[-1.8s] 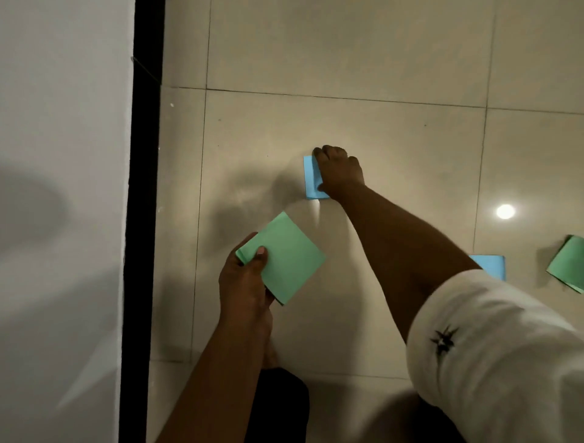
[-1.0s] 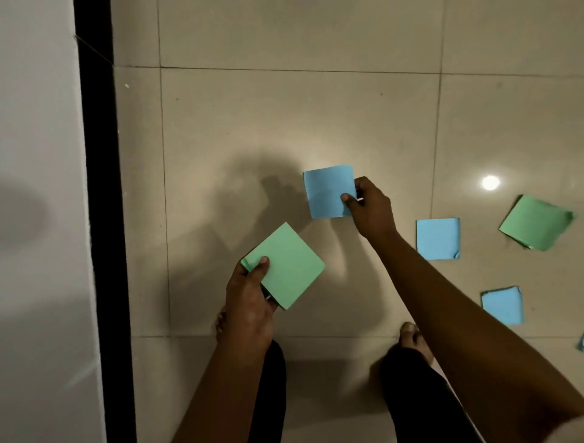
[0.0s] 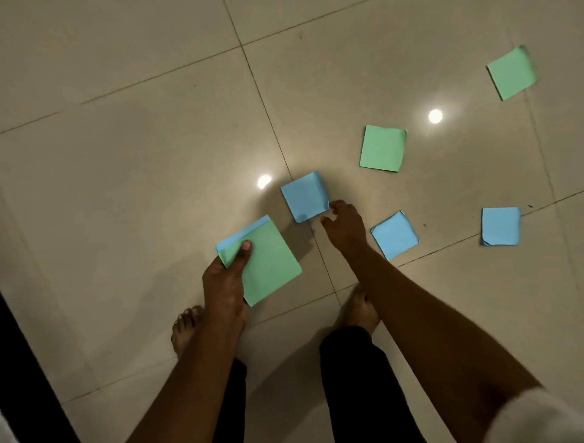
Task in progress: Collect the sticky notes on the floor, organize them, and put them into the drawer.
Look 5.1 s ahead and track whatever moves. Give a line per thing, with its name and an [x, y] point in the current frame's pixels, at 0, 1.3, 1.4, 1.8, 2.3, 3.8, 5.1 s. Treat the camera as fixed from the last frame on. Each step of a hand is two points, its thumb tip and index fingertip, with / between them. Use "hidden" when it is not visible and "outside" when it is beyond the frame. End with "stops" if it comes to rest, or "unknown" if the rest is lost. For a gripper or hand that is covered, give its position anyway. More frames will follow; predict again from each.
blue sticky note pad: [306, 196] [302, 241] [306, 237] [309, 198] [328, 202] hidden hidden
green sticky note pad: [383, 148] [383, 148] [383, 148] [376, 148] [396, 167] [352, 217] hidden
blue sticky note pad: [394, 236] [394, 236] [394, 236] [394, 236] [394, 236] [416, 198] [445, 160]
green sticky note pad: [511, 73] [511, 73] [511, 73] [511, 73] [511, 73] [511, 73] [512, 102]
left hand: [250, 243]/[248, 240] [299, 225]/[299, 226] [304, 223]/[301, 221] [307, 185]/[303, 182] [325, 184]/[320, 184] [348, 201]/[346, 197] [443, 140]/[432, 142]
right hand: [323, 217]/[330, 206] [323, 235]/[334, 218] [336, 216]/[340, 205] [383, 150]/[386, 120] [417, 168]/[413, 169] [429, 201]/[429, 200] [500, 119]/[513, 116]

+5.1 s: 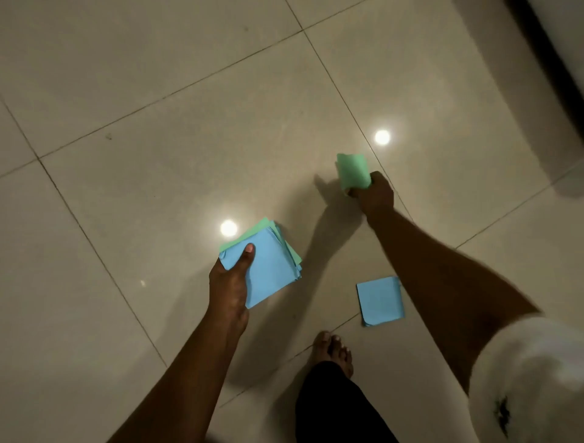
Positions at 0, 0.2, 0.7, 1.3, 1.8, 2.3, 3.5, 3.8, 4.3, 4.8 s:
blue sticky note pad: [262, 267] [268, 298] hidden hidden hidden hidden hidden hidden hidden hidden
green sticky note pad: [353, 173] [364, 216] [294, 332] [304, 324] [308, 331] hidden hidden hidden hidden hidden
blue sticky note pad: [381, 301] [381, 301] [381, 301] [379, 299] [371, 314] hidden hidden hidden hidden hidden
left hand: [253, 246]/[249, 244] [259, 277]/[254, 273] [256, 307]/[276, 310] [305, 310]/[297, 296] [310, 316]/[303, 302] unknown
right hand: [346, 192]/[361, 184] [346, 237]/[376, 217] [320, 357]/[331, 307] [385, 309]/[406, 296] [388, 312]/[396, 317] unknown

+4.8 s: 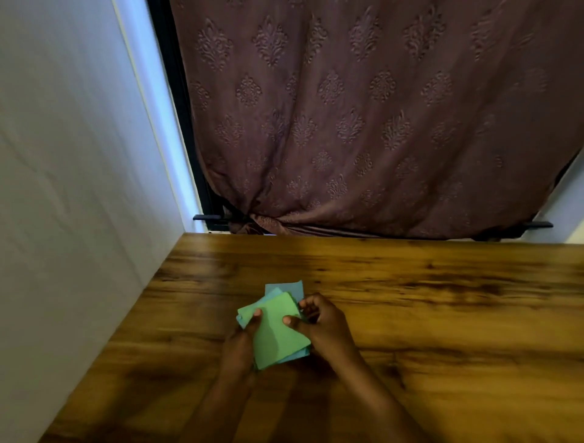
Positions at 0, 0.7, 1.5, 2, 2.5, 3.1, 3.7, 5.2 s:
green sticky note pad: hidden hidden hidden hidden hidden hidden [285, 397] [464, 365]
blue sticky note pad: hidden hidden hidden hidden hidden [201, 404] [338, 384] [382, 364]
green sticky note pad: hidden hidden [363, 338] [370, 349] [324, 363] [291, 363] stops
blue sticky note pad: hidden [303, 336] [418, 291] [430, 295] stops
green sticky note pad: [275, 330] [351, 275] [345, 295] stops
left hand: [261, 309]/[263, 313] [289, 317]/[286, 330] [363, 316]/[360, 328] [370, 328]/[364, 336] [327, 359]/[326, 357] [185, 398]/[182, 395] [280, 385]/[286, 376] [472, 383]/[458, 379]
right hand: [284, 318]/[295, 310] [367, 268]/[364, 275] [436, 288]/[435, 286] [419, 324]/[419, 318] [339, 356]/[356, 353] [313, 348]/[327, 338] [348, 377]/[358, 367] [517, 414]/[513, 396]

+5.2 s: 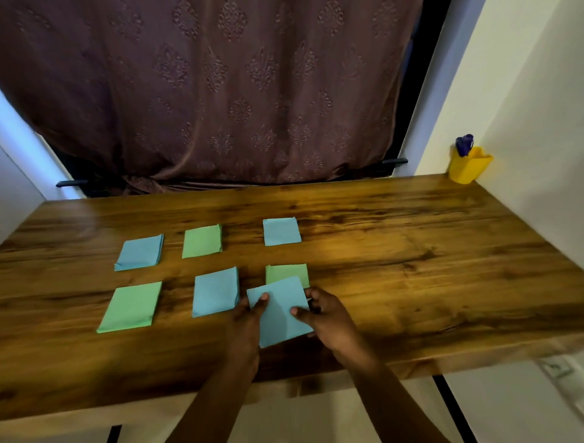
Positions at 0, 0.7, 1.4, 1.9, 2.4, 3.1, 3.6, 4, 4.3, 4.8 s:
blue sticky note pad: [280, 311] [361, 271] stops
wooden desk drawer: [119, 416] [119, 416] [119, 416] [164, 396] [186, 407] [178, 396] [181, 421] [185, 427] [187, 438] [187, 438]
left hand: [265, 292]/[259, 291] [282, 328]/[274, 320] outside/[85, 416] [18, 434]/[73, 411] outside outside outside outside outside [70, 308]/[71, 285]
right hand: [288, 307]/[293, 296] [379, 273]/[397, 264] outside/[122, 430] [192, 410]/[171, 404] [194, 437]/[173, 432] outside/[130, 435] outside outside outside [139, 262]/[160, 256]

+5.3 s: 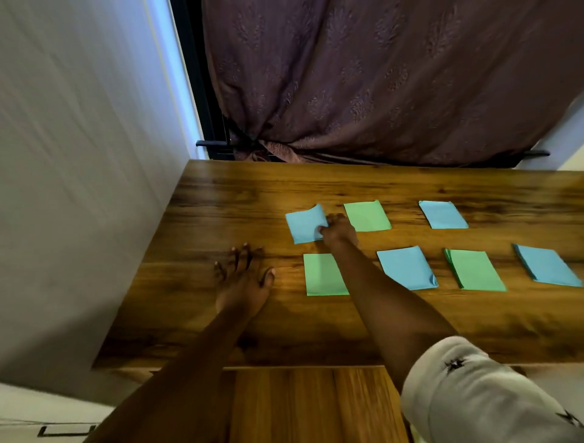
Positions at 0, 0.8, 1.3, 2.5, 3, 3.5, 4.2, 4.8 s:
blue sticky note pad: [443, 216] [443, 216] [443, 216] [443, 216] [421, 213] [455, 198] hidden hidden
green sticky note pad: [368, 216] [361, 215] [358, 217] [398, 259] hidden hidden hidden hidden
blue sticky note pad: [307, 225] [311, 238] [307, 234] [395, 234] [393, 244] [390, 246] [320, 283] [268, 310]
left hand: [273, 269]/[260, 247] [306, 227]/[301, 229] [298, 224]/[290, 229] [382, 225]/[375, 227] [383, 236]/[374, 235] [382, 240]/[374, 239] [300, 272]/[293, 261] [244, 316]/[247, 306]
right hand: [316, 225]/[326, 223] [366, 212]/[372, 206] [362, 216]/[374, 208] [426, 228]/[415, 225] [417, 220]/[429, 225] [467, 208]/[465, 210] [363, 269]/[350, 271] [289, 313]/[290, 297]

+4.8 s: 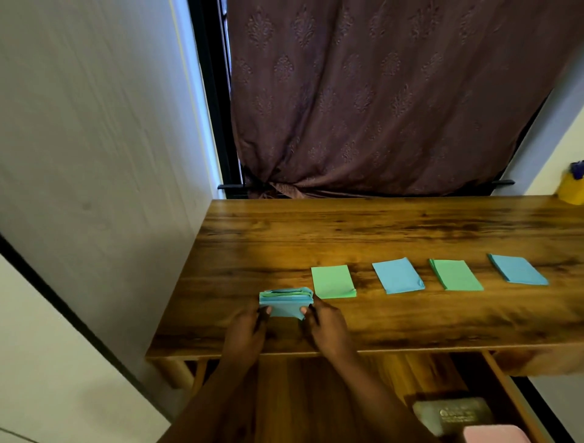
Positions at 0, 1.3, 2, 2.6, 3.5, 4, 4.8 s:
blue sticky note pad: [287, 303] [289, 310] [294, 303] [293, 313] [256, 396] [242, 374] [245, 377]
left hand: [269, 307]/[270, 302] [270, 309]/[274, 296] [271, 299]/[271, 292] [272, 310]/[272, 301] [215, 431]/[204, 398] [217, 432]/[194, 390] [242, 380]/[233, 346]
right hand: [304, 305]/[303, 295] [301, 292]/[311, 287] [315, 294]/[311, 289] [311, 310]/[312, 301] [276, 398]/[278, 390] [259, 364]/[260, 370] [296, 353]/[293, 349]

